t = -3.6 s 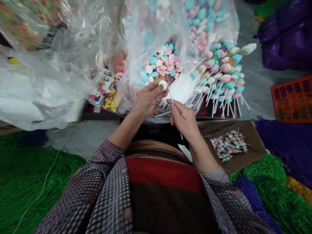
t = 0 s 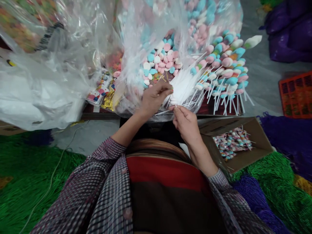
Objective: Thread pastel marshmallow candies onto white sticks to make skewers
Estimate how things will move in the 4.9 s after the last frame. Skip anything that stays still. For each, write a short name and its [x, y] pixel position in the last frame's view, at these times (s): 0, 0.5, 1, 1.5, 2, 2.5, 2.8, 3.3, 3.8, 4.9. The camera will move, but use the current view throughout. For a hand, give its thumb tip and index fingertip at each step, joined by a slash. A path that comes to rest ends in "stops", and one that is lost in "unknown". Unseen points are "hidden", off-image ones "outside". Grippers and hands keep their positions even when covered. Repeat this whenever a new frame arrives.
white skewer stick: [175, 107] [184, 101] [182, 101] [160, 89] [159, 90] [163, 88] [160, 90] [167, 85] [172, 84] [170, 110]
white marshmallow candies: [174, 103] [183, 99] [182, 97] [157, 84] [156, 85] [160, 83] [157, 85] [165, 79] [172, 78] [168, 107]
blue marshmallow candy: hidden hidden [148, 74] [146, 77] [145, 81] [143, 81] [139, 82] hidden hidden hidden
small gummy candies: [171, 90] [184, 93] [182, 92] [154, 81] [152, 83] [157, 78] [160, 77] [164, 74] [170, 73] [165, 103]
left hand: [173, 91]/[172, 90] [157, 74]/[159, 79] [149, 78]/[151, 78] [148, 91]/[149, 91] [143, 77]/[139, 80] [141, 75]/[137, 81] [138, 76]/[134, 83] [155, 85]/[151, 87] [156, 84]/[152, 83] [160, 89]/[159, 85]
right hand: [173, 105]/[168, 111] [181, 99]/[176, 105] [180, 99]/[175, 106] [156, 90]/[155, 90] [151, 92]/[153, 93] [156, 89]/[155, 93] [154, 90]/[155, 95] [160, 79]/[158, 89] [169, 83]/[162, 89] [168, 111]/[162, 115]

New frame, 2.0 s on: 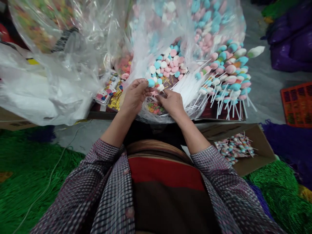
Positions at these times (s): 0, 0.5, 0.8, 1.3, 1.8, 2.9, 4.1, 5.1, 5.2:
white skewer stick: [164, 92] [168, 91] [165, 93] [173, 88] [177, 86] [175, 112] [176, 113] [191, 107] [187, 108]
white marshmallow candies: [161, 88] [165, 85] [162, 88] [171, 82] [177, 81] [173, 109] [174, 109] [191, 104] [186, 104]
blue marshmallow candy: [151, 83] [149, 83] [145, 84] hidden hidden hidden hidden [190, 92] [185, 93]
pink marshmallow candy: hidden hidden hidden [162, 91] [159, 89] [164, 90] [168, 93] [189, 95] [185, 97]
small gummy candies: [157, 85] [163, 81] [165, 80] [170, 77] [176, 77] [170, 105] [171, 104] [190, 100] [186, 100]
left hand: [150, 79]/[146, 82] [148, 78]/[144, 83] [145, 78]/[140, 84] [161, 88]/[156, 89] [162, 86]/[158, 85] [165, 92]/[164, 88] [168, 93]/[168, 89] unknown
right hand: [156, 94]/[158, 95] [161, 91]/[160, 95] [159, 92]/[159, 97] [166, 81]/[164, 91] [175, 86]/[167, 91] [172, 112]/[166, 117] [174, 114]/[167, 117] [190, 104]/[181, 112] [187, 105]/[178, 113]

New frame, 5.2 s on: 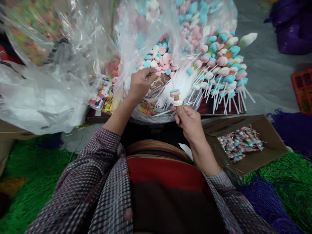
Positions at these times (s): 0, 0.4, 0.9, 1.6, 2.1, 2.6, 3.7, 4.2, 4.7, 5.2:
white skewer stick: [178, 106] [169, 107] [168, 108] [167, 109] [170, 111] [167, 112] [179, 96] [175, 99] [165, 89] [166, 89]
white marshmallow candies: [177, 103] [168, 104] [167, 105] [166, 106] [169, 109] [165, 109] [179, 94] [175, 97] [164, 86] [164, 86]
blue marshmallow candy: [175, 92] [163, 95] [163, 95] [161, 95] [164, 100] [161, 99] [177, 82] [172, 86] [158, 76] [160, 76]
pink marshmallow candy: [175, 95] [164, 97] [164, 98] [162, 98] [165, 102] [162, 101] [178, 85] [173, 89] [160, 78] [161, 79]
small gummy candies: [176, 99] [166, 101] [166, 102] [164, 102] [167, 106] [163, 105] [179, 89] [174, 93] [161, 82] [163, 82]
small gummy candies: hidden [157, 79] [158, 82] [157, 85] [158, 89] [156, 87] [177, 76] [171, 82] [157, 72] [159, 73]
left hand: [156, 73]/[154, 70] [155, 77]/[156, 73] [158, 82]/[156, 80] [153, 79]/[155, 82] [161, 88]/[158, 87] [156, 83]/[157, 83] [153, 79]/[157, 83] [146, 82]/[148, 81] [151, 88]/[154, 88] [151, 89]/[154, 88]
right hand: [177, 104]/[171, 112] [166, 107]/[163, 114] [166, 108]/[163, 116] [165, 108]/[163, 115] [167, 110]/[166, 118] [165, 110]/[162, 117] [176, 94]/[173, 102] [169, 97]/[169, 107] [157, 86]/[165, 99] [158, 86]/[165, 99]

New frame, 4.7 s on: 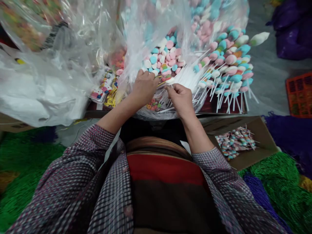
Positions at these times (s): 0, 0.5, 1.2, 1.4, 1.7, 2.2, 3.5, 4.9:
white skewer stick: [171, 84] [172, 85] [173, 81] [176, 82] [177, 82] [176, 83] [171, 102] [169, 99]
white marshmallow candies: [170, 81] [171, 82] [173, 77] [176, 78] [177, 78] [175, 79] [171, 102] [166, 99]
blue marshmallow candy: [166, 70] [167, 71] [171, 64] [175, 64] [178, 64] [173, 66] [166, 91] hidden
pink marshmallow candy: [167, 73] [168, 74] [171, 67] [175, 67] [178, 68] [174, 69] [167, 93] hidden
small gummy candies: [168, 77] [169, 78] [172, 72] [176, 73] [177, 73] [174, 74] [169, 97] hidden
small gummy candies: [164, 66] [166, 67] [170, 59] [175, 59] [178, 59] [172, 61] [164, 87] hidden
pink marshmallow candy: hidden hidden [167, 85] [169, 85] [167, 85] [166, 86] [158, 80] hidden
left hand: [156, 84]/[158, 83] [156, 84]/[158, 84] [165, 82]/[166, 82] [163, 80]/[164, 81] [168, 86]/[170, 81] [168, 88]/[170, 82] [159, 79]/[160, 75] [158, 84]/[162, 76]
right hand: [164, 81]/[170, 95] [165, 81]/[170, 95] [167, 78]/[168, 90] [168, 79]/[169, 90] [168, 79]/[169, 88] [168, 83]/[166, 86] [171, 105]/[165, 110] [166, 103]/[165, 114]

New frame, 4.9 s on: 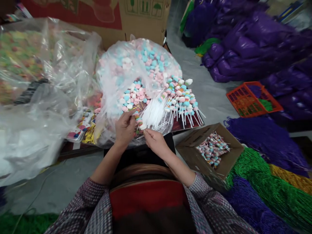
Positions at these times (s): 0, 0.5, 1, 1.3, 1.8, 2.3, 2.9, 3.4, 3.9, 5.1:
white skewer stick: [142, 129] [165, 101] [176, 88] stops
white skewer stick: hidden hidden hidden hidden hidden [153, 132] [151, 138] [154, 124] [156, 122] [149, 102]
blue marshmallow candy: hidden hidden [190, 82] [184, 78] stops
left hand: [133, 116]/[136, 110] [134, 116]/[134, 109] [126, 117]/[129, 112] [140, 119]/[140, 119] [136, 122]/[135, 127] [141, 122]/[143, 123] [147, 121]/[145, 126] [143, 118]/[146, 121] [144, 121]/[147, 120] [128, 114]/[132, 114]
right hand: [142, 131]/[144, 140] [158, 104]/[156, 106] [164, 95]/[165, 96] [167, 105]/[165, 103] [147, 116]/[147, 116] [145, 122]/[143, 126] [143, 128]/[143, 134] [158, 117]/[157, 118] [162, 120]/[161, 121] [146, 103]/[147, 107]

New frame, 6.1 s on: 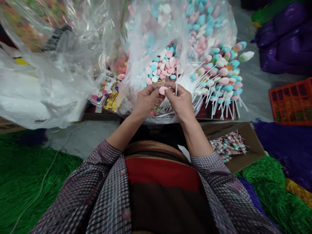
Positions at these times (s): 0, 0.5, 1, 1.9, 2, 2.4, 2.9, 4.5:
white skewer stick: [176, 87] [176, 91] [177, 92] [181, 95] [178, 101] [167, 110] [171, 116] [182, 105]
pink marshmallow candy: [163, 90] [166, 96] [163, 94] [159, 92] [159, 92] [160, 93] [162, 96] [182, 100]
left hand: [163, 85]/[163, 87] [167, 93]/[168, 89] [163, 91]/[165, 86] [159, 84]/[164, 92] [158, 84]/[163, 92] [158, 85]/[164, 92] [164, 97]/[166, 94] [156, 84]/[158, 84]
right hand: [162, 88]/[161, 85] [165, 93]/[163, 93] unknown

